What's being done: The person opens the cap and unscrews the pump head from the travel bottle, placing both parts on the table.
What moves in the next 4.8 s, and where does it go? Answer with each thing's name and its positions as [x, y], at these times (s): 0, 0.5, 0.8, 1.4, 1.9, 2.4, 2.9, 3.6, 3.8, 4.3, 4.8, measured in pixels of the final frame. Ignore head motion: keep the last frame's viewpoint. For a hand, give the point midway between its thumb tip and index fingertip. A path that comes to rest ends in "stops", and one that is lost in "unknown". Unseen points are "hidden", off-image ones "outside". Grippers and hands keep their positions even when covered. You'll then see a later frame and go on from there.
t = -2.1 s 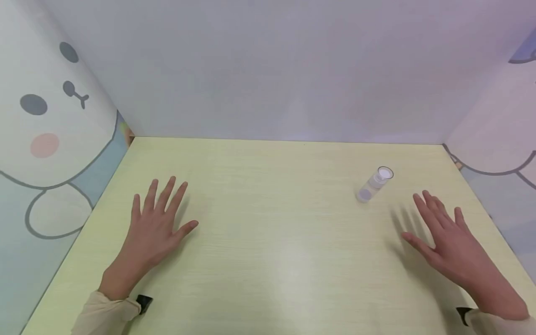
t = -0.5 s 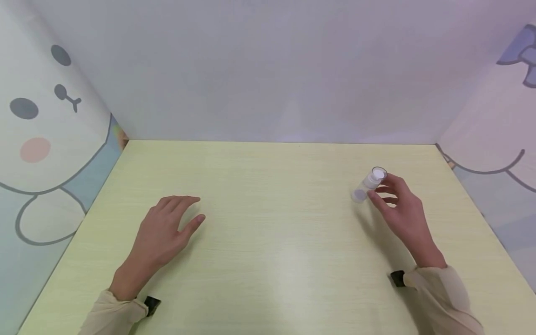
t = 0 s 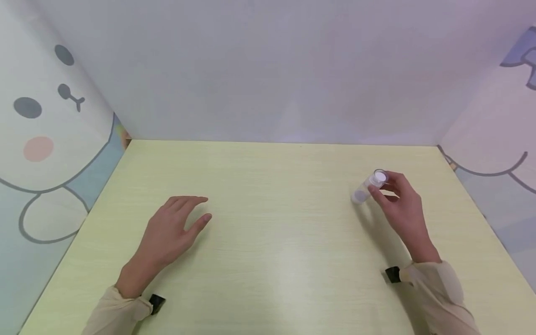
clear travel bottle body: [363, 193] [350, 197] [338, 201] [321, 208] [305, 218] [297, 224] [291, 230] [288, 227] [287, 226] [285, 224] [285, 229]
white pump head: [376, 181] [369, 186] [362, 190] [348, 203] [338, 216] [331, 224] [321, 229] [316, 224] [316, 224] [313, 211] [314, 211]
clear plastic cap: [379, 178] [372, 184] [367, 189] [355, 202] [344, 216] [337, 224] [328, 229] [322, 224] [322, 223] [318, 209] [319, 208]
left hand: [204, 211] [214, 211] [224, 211] [236, 211] [261, 213] [285, 222] [297, 236] [293, 231] stops
right hand: [378, 181] [369, 189] [364, 193] [351, 205] [344, 220] [338, 229] [328, 233] [307, 231] [307, 231] [313, 213] [319, 208]

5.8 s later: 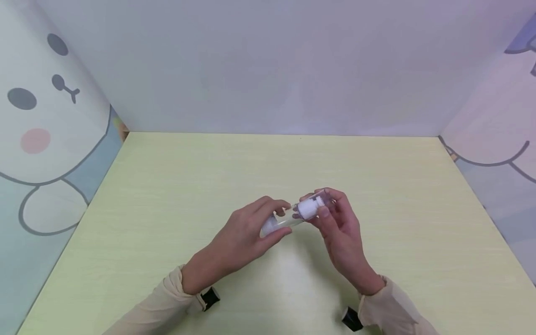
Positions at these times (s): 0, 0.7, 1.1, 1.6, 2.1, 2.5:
white pump head: [309, 207] [301, 208] [300, 206] [298, 205] [298, 203] hidden
clear plastic cap: [319, 201] [316, 200] [323, 194] [327, 190] stops
right hand: [318, 203] [314, 204] [325, 195] [335, 188] [330, 189] [329, 191]

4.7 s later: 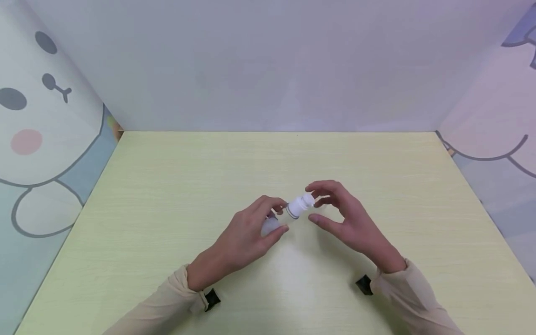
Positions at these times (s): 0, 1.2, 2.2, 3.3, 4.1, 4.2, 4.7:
clear travel bottle body: [276, 221] [282, 228] [282, 274] [283, 230] [280, 233] [279, 235] [280, 230]
white pump head: [300, 206] [308, 219] [305, 271] [310, 221] [303, 230] [301, 234] [306, 221]
left hand: [287, 221] [295, 234] [291, 290] [295, 233] [291, 242] [291, 244] [293, 239]
right hand: [311, 205] [306, 225] [299, 285] [303, 227] [295, 239] [294, 241] [300, 223]

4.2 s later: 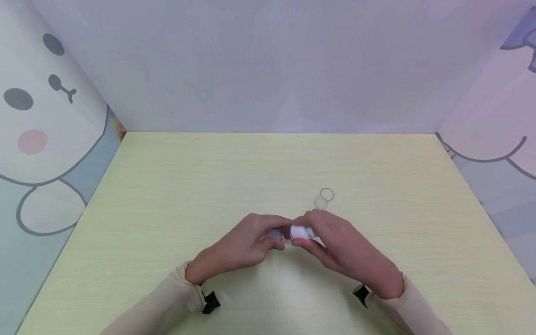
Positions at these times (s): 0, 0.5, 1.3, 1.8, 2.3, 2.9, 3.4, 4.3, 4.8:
white pump head: [301, 233] [306, 220] [303, 220] [307, 221] [304, 221] [306, 221] [305, 223] stops
right hand: [294, 240] [301, 222] [303, 222] [303, 227] stops

